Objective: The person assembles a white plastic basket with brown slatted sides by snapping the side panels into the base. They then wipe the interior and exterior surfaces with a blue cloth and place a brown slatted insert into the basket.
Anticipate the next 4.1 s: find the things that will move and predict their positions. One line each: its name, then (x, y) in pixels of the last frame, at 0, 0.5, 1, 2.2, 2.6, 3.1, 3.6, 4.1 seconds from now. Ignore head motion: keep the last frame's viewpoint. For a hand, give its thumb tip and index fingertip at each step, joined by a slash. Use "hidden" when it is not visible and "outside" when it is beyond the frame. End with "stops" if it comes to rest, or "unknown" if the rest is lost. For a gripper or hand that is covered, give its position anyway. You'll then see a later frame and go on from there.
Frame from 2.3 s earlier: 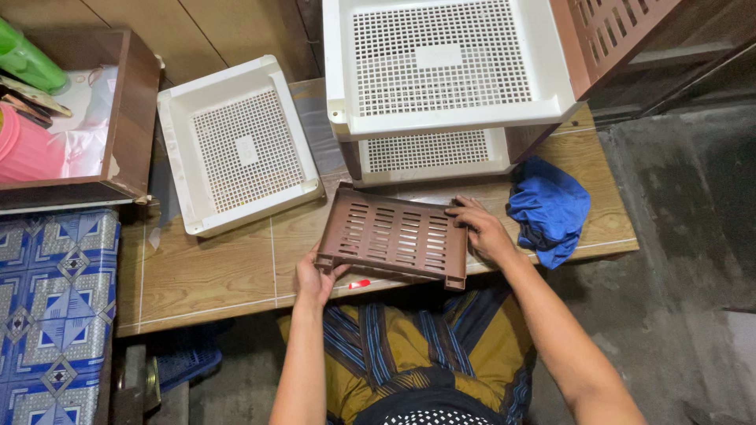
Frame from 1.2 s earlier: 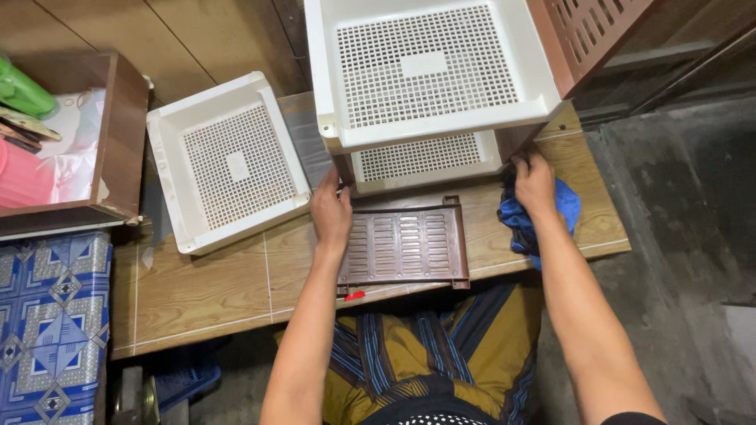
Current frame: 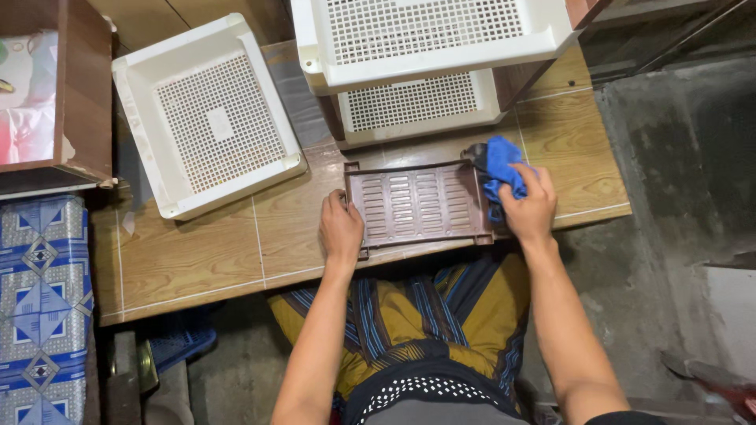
blue cloth: (500, 175) (385, 186) (438, 178) (430, 175) (371, 179) (421, 185) (475, 140) (470, 140)
right hand: (508, 186)/(515, 167) (377, 209)/(380, 182) (435, 190)/(438, 171) (437, 188)/(435, 164) (368, 196)/(360, 168) (417, 207)/(412, 184) (462, 169)/(479, 138) (468, 169)/(469, 141)

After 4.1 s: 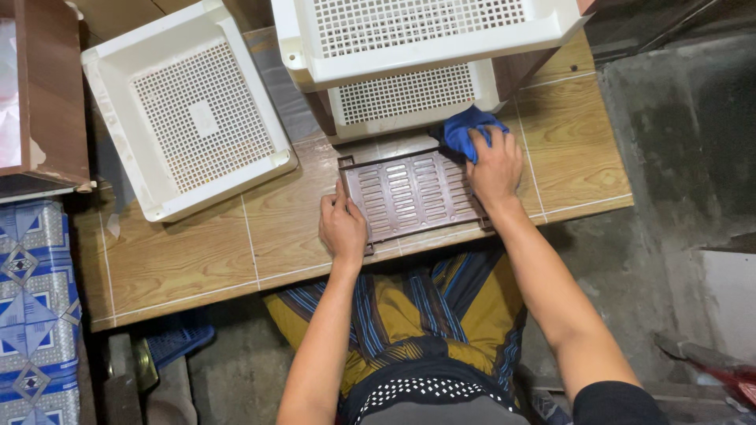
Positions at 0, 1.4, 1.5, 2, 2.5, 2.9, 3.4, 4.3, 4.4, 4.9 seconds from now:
blue cloth: (471, 132) (454, 186) (439, 183) (387, 178) (399, 181) (421, 177) (476, 164) (485, 131) (475, 147) (397, 169)
left hand: (350, 202)/(340, 180) (351, 197)/(345, 180) (351, 198)/(344, 180) (353, 201)/(351, 200) (352, 201)/(348, 195) (354, 198)/(347, 182) (352, 196)/(346, 178) (348, 195)/(341, 177) (349, 196)/(342, 178) (349, 195)/(346, 187)
right hand: (468, 161)/(470, 133) (435, 206)/(430, 185) (420, 204)/(415, 182) (355, 197)/(343, 173) (374, 213)/(358, 187) (404, 214)/(382, 186) (480, 168)/(482, 147) (482, 143)/(484, 126) (453, 166)/(451, 136) (350, 179)/(348, 158)

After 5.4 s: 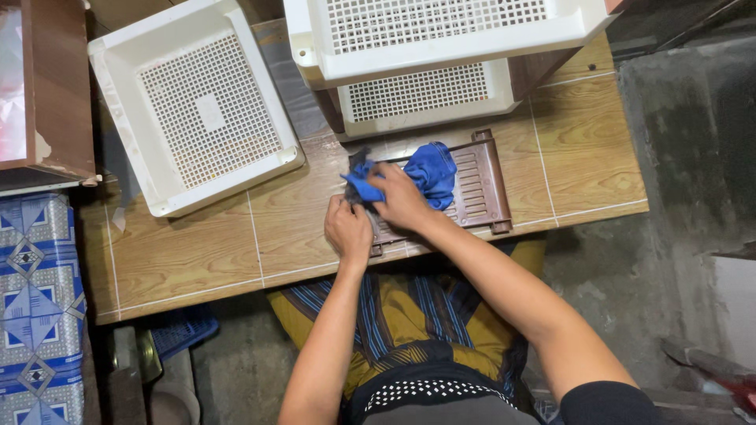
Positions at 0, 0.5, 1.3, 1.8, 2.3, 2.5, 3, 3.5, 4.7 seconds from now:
brown slatted plastic panel: (430, 192) (425, 195) (427, 195) (443, 172) (422, 183) (424, 183) (426, 190) (424, 184) (422, 183)
blue cloth: (408, 177) (465, 187) (495, 163) (521, 149) (530, 171) (554, 175) (473, 166) (398, 178) (428, 170)
left hand: (357, 196)/(355, 196) (357, 196)/(352, 179) (354, 192)/(348, 175) (356, 204)/(354, 189) (361, 206)/(354, 195) (363, 210)/(356, 198) (382, 202)/(365, 178) (377, 205)/(353, 183) (362, 201)/(347, 179)
right hand: (371, 198)/(367, 184) (452, 225)/(443, 206) (497, 169)/(507, 157) (516, 177)/(527, 158) (544, 194)/(533, 175) (570, 181)/(572, 152) (433, 185)/(451, 150) (362, 208)/(350, 184) (383, 194)/(378, 170)

